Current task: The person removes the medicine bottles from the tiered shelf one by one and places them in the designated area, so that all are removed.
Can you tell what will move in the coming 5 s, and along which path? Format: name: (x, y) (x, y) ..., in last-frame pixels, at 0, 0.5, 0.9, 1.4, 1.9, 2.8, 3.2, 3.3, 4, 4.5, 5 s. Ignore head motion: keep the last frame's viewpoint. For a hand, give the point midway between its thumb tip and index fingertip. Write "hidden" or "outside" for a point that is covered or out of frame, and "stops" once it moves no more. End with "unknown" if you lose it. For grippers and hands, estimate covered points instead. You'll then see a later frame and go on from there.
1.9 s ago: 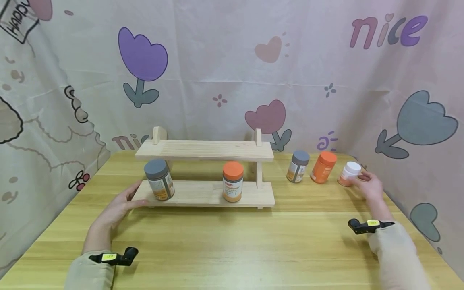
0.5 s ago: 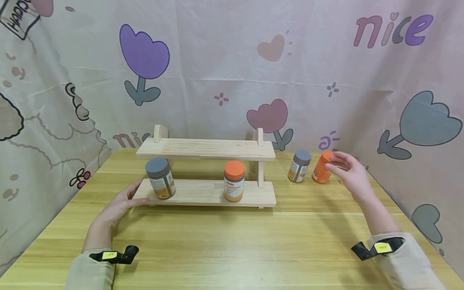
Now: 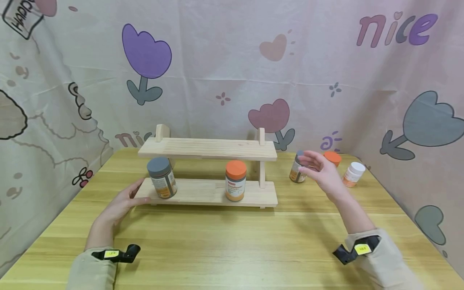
orange-capped bottle with white label: (236, 181) (236, 181) (236, 181) (236, 181) (236, 181) (255, 182) (275, 180) (281, 180) (305, 186) (310, 189) (311, 189)
right hand: (298, 160) (268, 167) (249, 172) (234, 176) (229, 177) (251, 177) (273, 175) (279, 175) (303, 181) (308, 184) (310, 184)

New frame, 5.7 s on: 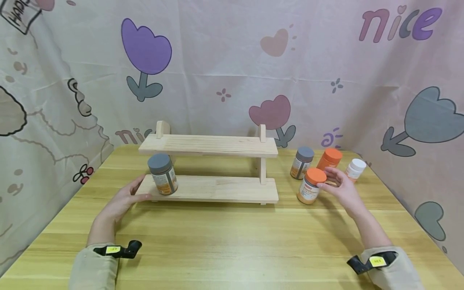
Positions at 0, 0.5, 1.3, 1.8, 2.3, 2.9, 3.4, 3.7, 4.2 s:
right hand: (319, 176) (326, 163) (273, 157) (225, 163) (189, 167) (165, 171) (153, 168) (153, 169) (160, 172)

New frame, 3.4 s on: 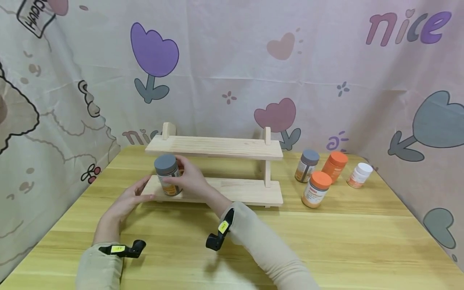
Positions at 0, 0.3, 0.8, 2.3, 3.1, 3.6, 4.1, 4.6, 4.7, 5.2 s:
large gray-capped bottle: (168, 176) (170, 176) (175, 179) (251, 171) (297, 171) (323, 168) (351, 169) (356, 180) (354, 183) (349, 191)
right hand: (159, 168) (159, 169) (166, 173) (247, 163) (296, 163) (323, 160) (352, 162) (359, 174) (358, 176) (353, 183)

